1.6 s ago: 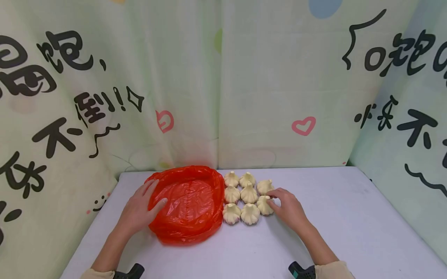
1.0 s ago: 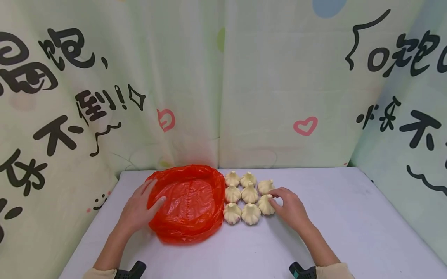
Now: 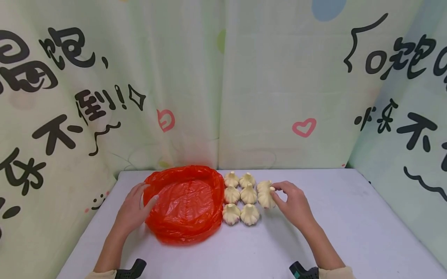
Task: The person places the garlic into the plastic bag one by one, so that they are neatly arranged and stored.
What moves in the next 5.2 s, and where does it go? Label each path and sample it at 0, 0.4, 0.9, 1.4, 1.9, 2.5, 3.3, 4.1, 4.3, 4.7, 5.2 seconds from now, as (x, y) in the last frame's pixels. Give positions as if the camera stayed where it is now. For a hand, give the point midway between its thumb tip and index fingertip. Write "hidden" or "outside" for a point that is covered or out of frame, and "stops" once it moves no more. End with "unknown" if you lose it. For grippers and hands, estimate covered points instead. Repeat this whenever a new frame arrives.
white garlic bulb: (267, 198) (265, 193) (253, 188) (243, 186) (229, 190) (212, 190) (203, 197) (200, 201) (199, 203) (197, 204) (195, 208)
right hand: (276, 189) (274, 185) (262, 180) (252, 179) (239, 181) (221, 181) (211, 188) (208, 192) (208, 193) (206, 197) (203, 200)

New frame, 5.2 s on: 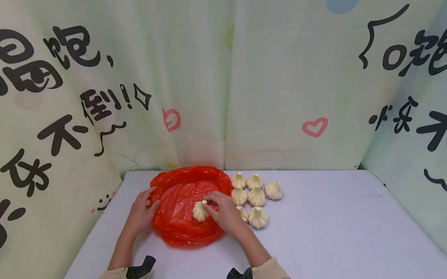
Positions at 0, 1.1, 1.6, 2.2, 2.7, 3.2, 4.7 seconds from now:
right hand: (210, 202) (209, 205) (216, 197) (229, 195) (241, 193) (251, 197) (263, 209)

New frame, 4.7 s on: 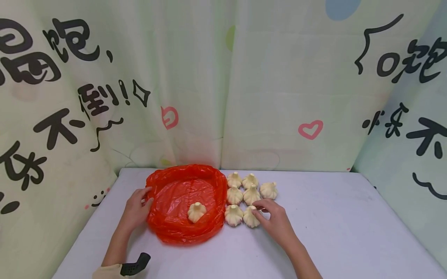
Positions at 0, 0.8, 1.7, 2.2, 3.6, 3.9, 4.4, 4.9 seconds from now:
white garlic bulb: (252, 216) (252, 216) (254, 216) (254, 211) (240, 203) (242, 203) (235, 199) (225, 196)
right hand: (258, 208) (259, 207) (261, 205) (261, 200) (250, 193) (253, 193) (244, 188) (235, 186)

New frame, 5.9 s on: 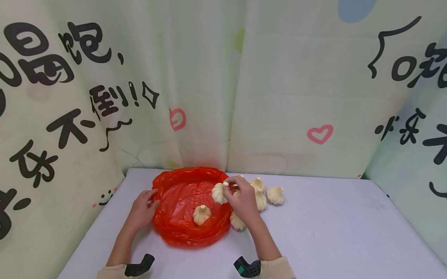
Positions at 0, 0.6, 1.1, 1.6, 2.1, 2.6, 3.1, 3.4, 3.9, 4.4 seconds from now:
white garlic bulb: (221, 193) (219, 193) (217, 194) (215, 196) (215, 200) stops
right hand: (230, 184) (228, 184) (226, 186) (224, 189) (223, 191) (223, 193) (223, 195) (223, 195) (226, 195) (232, 200)

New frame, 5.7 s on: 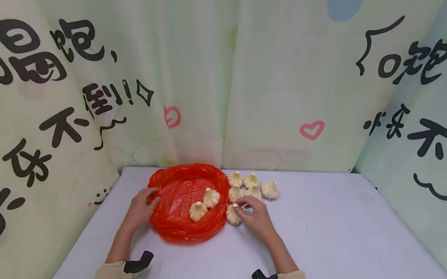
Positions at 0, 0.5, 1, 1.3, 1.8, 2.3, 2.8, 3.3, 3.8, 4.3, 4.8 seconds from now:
white garlic bulb: (235, 215) (234, 215) (235, 214) (235, 213) (235, 212) (235, 210) (233, 208) (232, 202) (228, 199) (227, 192) (223, 185)
right hand: (241, 205) (241, 205) (242, 204) (243, 204) (243, 203) (243, 202) (241, 199) (240, 194) (237, 190) (235, 183) (231, 177)

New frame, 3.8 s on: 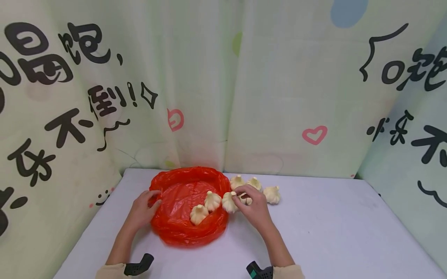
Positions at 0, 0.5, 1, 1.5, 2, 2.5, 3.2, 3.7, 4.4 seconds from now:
white garlic bulb: (230, 202) (228, 195) (225, 188) (221, 183) (219, 180) (218, 182) (216, 183) (215, 184) (213, 186)
right hand: (238, 193) (237, 187) (233, 180) (230, 175) (227, 172) (226, 174) (225, 175) (223, 176) (222, 177)

